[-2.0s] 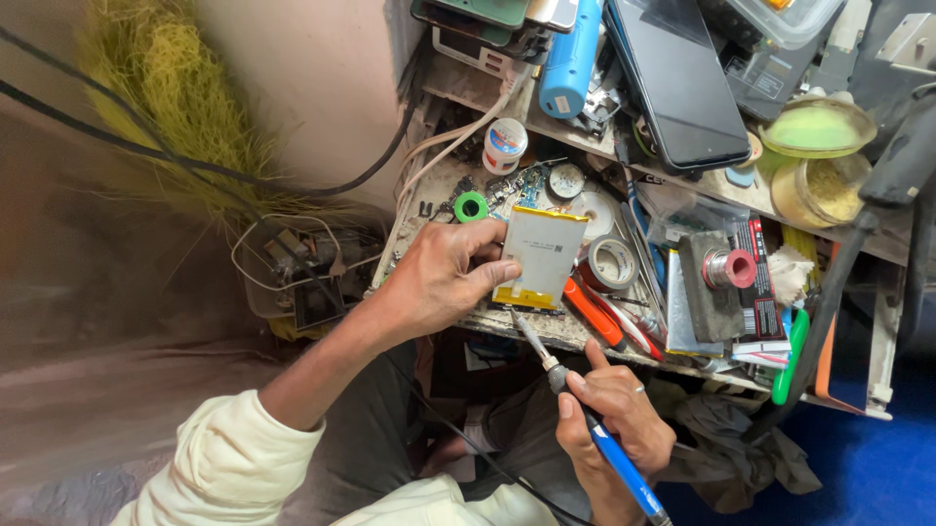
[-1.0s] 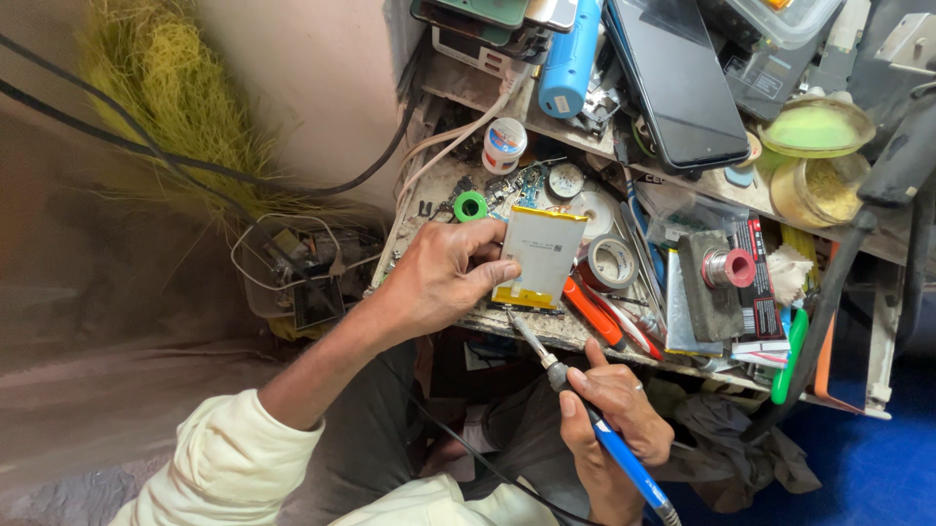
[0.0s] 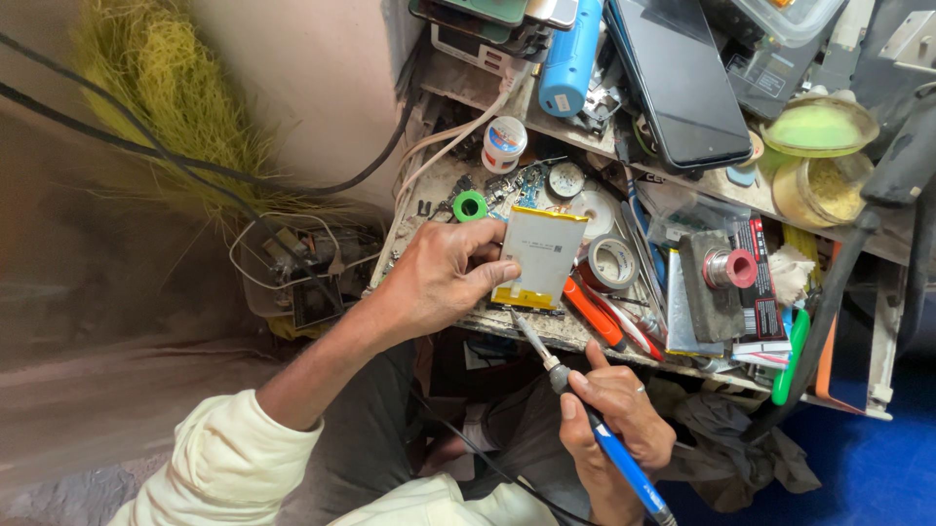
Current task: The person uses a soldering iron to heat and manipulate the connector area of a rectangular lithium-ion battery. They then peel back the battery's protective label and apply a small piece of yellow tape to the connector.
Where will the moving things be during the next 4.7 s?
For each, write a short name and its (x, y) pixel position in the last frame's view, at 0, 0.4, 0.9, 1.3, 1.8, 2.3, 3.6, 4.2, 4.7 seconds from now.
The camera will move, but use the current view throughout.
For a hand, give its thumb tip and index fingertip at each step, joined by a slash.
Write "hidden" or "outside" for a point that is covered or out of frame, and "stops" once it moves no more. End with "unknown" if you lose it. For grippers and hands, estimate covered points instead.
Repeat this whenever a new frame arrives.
silver battery with yellow tape: (538, 257) (526, 260) (514, 265) (516, 293) (505, 293) (501, 314) (487, 334) (496, 355) (451, 300)
blue-handled soldering iron: (592, 421) (577, 426) (567, 428) (572, 459) (565, 456) (555, 480) (544, 500) (549, 522) (541, 484)
left hand: (514, 270)/(505, 256) (500, 271)/(494, 255) (487, 278)/(480, 265) (489, 304)/(488, 289) (482, 309)/(477, 294) (477, 327)/(462, 316) (460, 347)/(463, 328) (470, 365)/(475, 343) (422, 315)/(429, 293)
right hand: (567, 394)/(574, 378) (551, 397)/(560, 381) (544, 401)/(548, 386) (550, 426)/(554, 414) (544, 427)/(546, 412) (535, 446)/(540, 435) (522, 467)/(526, 452) (528, 485)/(534, 475) (524, 452)/(528, 441)

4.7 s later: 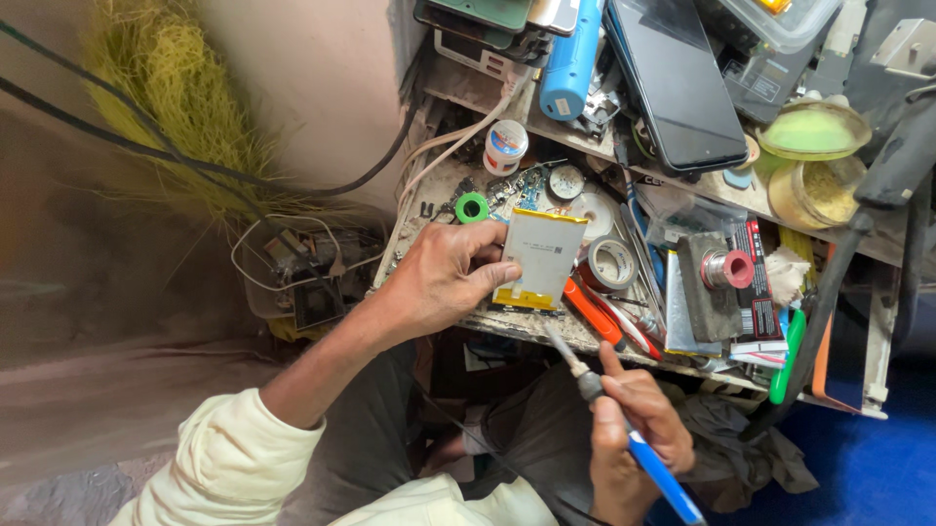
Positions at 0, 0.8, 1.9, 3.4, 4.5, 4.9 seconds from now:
silver battery with yellow tape: (540, 259) (442, 189) (430, 212) (440, 184) (453, 185) (456, 186)
blue-handled soldering iron: (623, 427) (584, 372) (547, 261) (560, 253) (549, 242) (549, 243)
left hand: (513, 271)/(517, 253) (423, 213)/(430, 190) (413, 228)/(419, 212) (421, 199)/(429, 177) (435, 200)/(442, 182) (438, 200)/(445, 182)
right hand: (604, 400)/(609, 390) (570, 349)/(573, 333) (535, 235)/(540, 216) (546, 229)/(556, 215) (534, 219)/(541, 196) (534, 218)/(541, 196)

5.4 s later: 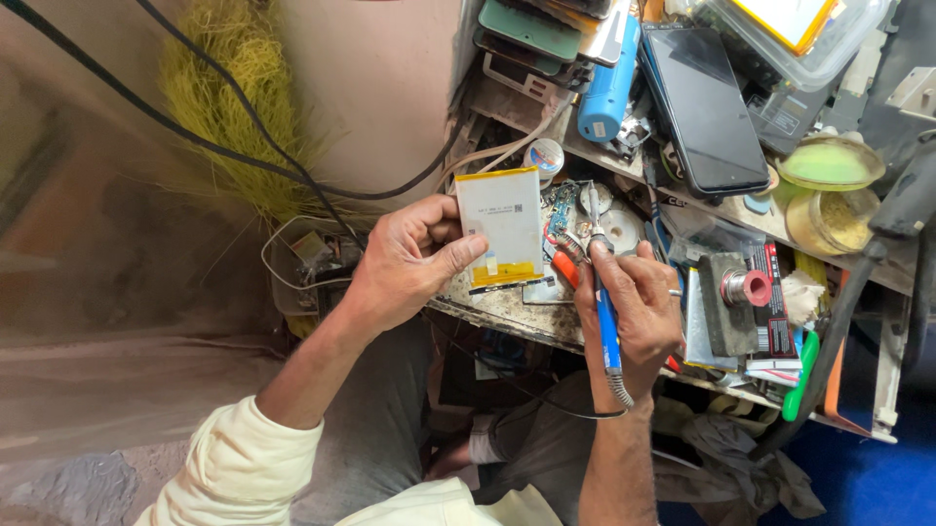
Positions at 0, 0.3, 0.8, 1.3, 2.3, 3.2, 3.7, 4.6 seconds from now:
silver battery with yellow tape: (500, 228) (505, 218) (523, 225) (538, 240) (563, 247) stops
blue-handled soldering iron: (604, 295) (646, 307) (689, 360) (642, 391) (622, 397) (616, 398) stops
left hand: (479, 243)/(487, 221) (486, 233)/(491, 212) (505, 243)/(503, 227) (517, 253)/(515, 233) (543, 258)/(538, 244) stops
right hand: (586, 267)/(597, 244) (626, 269)/(643, 251) (702, 369)/(686, 345) (630, 378)/(634, 352) (604, 371)/(608, 353) (597, 374)/(603, 356) stops

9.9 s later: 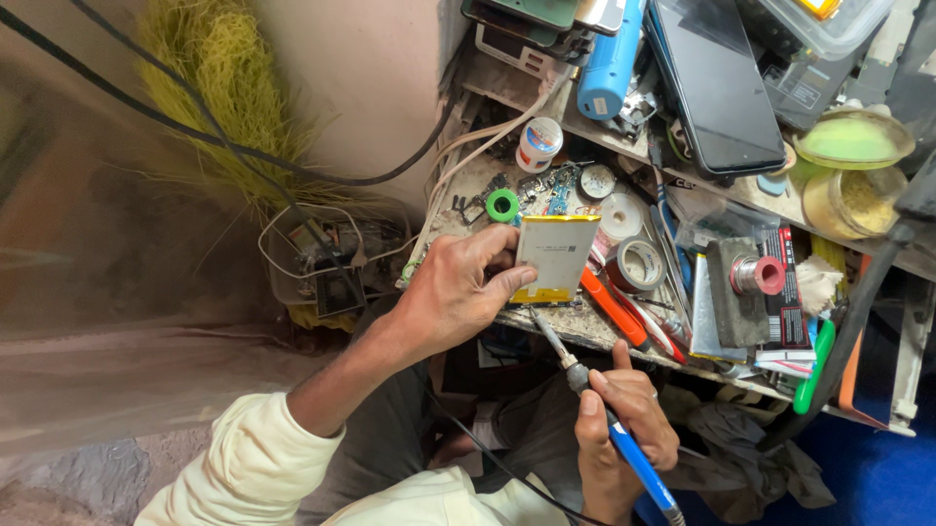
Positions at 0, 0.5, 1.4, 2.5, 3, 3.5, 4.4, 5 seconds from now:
right hand: (589, 391)/(592, 375) (587, 392)/(592, 374) (585, 394)/(590, 376) (589, 392)/(593, 375) (592, 392)/(596, 375) (587, 393)/(592, 377) (609, 402)/(611, 387) (592, 398)/(596, 380)

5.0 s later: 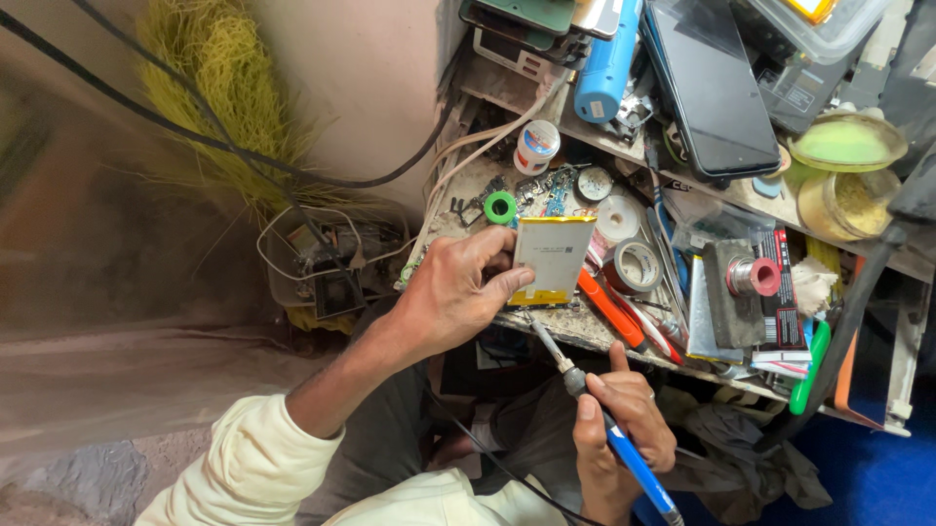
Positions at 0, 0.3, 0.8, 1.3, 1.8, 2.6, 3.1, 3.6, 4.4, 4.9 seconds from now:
silver battery with yellow tape: (550, 260) (551, 260) (549, 259) (548, 258) (537, 240) (535, 243) (547, 255) stops
blue-handled soldering iron: (605, 421) (609, 420) (613, 420) (646, 439) (647, 434) (622, 437) (632, 425) (624, 417) (607, 400) (611, 391)
left hand: (526, 275)/(526, 258) (527, 275)/(527, 256) (526, 274)/(526, 257) (527, 272)/(527, 254) (514, 251)/(521, 233) (515, 257)/(514, 236) (526, 270)/(524, 246) stops
right hand: (587, 397)/(591, 379) (588, 392)/(593, 376) (596, 395)/(599, 379) (637, 426)/(641, 407) (638, 427)/(647, 403) (605, 424)/(625, 400) (615, 399)/(624, 383) (605, 391)/(611, 373) (600, 388)/(603, 378) (610, 389)/(613, 377)

